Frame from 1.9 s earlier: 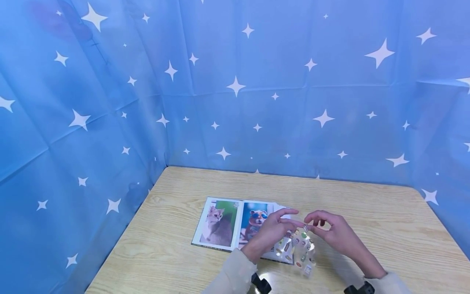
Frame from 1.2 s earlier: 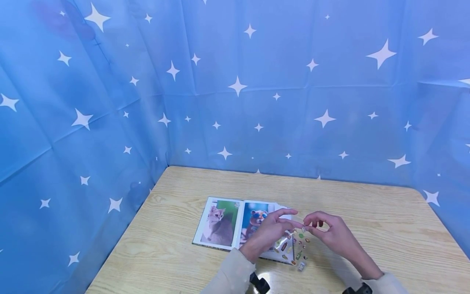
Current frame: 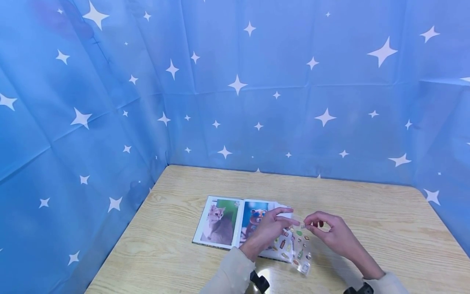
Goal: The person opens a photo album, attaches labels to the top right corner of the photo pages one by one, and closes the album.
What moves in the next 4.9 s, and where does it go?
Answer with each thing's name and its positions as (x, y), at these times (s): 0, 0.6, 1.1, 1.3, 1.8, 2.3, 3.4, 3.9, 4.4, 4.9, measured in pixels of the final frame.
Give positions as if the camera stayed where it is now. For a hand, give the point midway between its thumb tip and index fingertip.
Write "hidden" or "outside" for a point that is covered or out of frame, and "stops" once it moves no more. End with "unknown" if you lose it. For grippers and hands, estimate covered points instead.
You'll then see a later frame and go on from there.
clear sticker sheet: (294, 247) (294, 245) (296, 248) (299, 248) (307, 250) (314, 251) (313, 245) stops
left hand: (300, 217) (300, 217) (301, 217) (302, 217) (305, 221) (309, 223) (309, 218) (307, 216) (299, 215) (285, 221)
right hand: (312, 227) (314, 225) (314, 225) (314, 225) (316, 224) (319, 221) (320, 221) (319, 221) (317, 220) (313, 219)

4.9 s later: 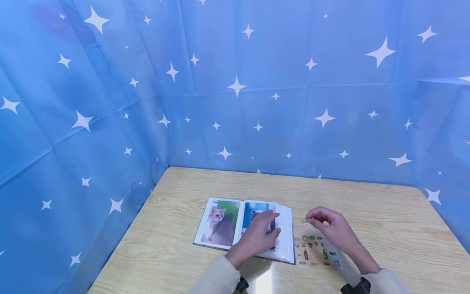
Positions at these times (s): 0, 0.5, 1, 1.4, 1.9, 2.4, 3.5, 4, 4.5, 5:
small label sticker: (304, 220) (299, 218) (291, 216) (282, 211) (273, 207) stops
left hand: (285, 222) (278, 230) (278, 234) unknown
right hand: (314, 219) (308, 217) (301, 216) (291, 210) (280, 205) stops

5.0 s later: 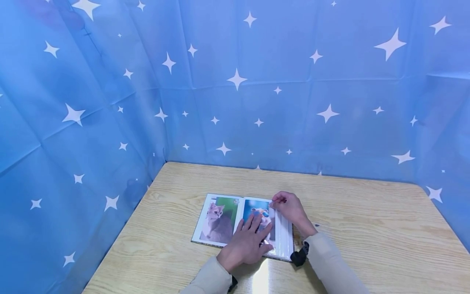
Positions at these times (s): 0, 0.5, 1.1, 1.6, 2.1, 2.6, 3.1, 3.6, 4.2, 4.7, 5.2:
right hand: (278, 203) (282, 202) (284, 203) (289, 206) (292, 219) (290, 226) stops

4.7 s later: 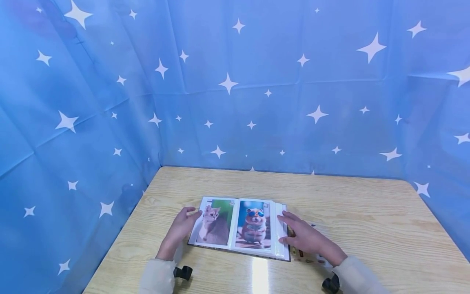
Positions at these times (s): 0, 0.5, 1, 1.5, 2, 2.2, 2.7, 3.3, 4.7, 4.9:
photo album: (239, 226) (239, 226) (239, 226) (240, 225) (242, 225) (245, 225) (251, 225) (256, 227) (260, 227) (260, 227)
left hand: (203, 210) (202, 210) (202, 206) (203, 200) (209, 194) (215, 194) (229, 196) (245, 199) (271, 210) (273, 212)

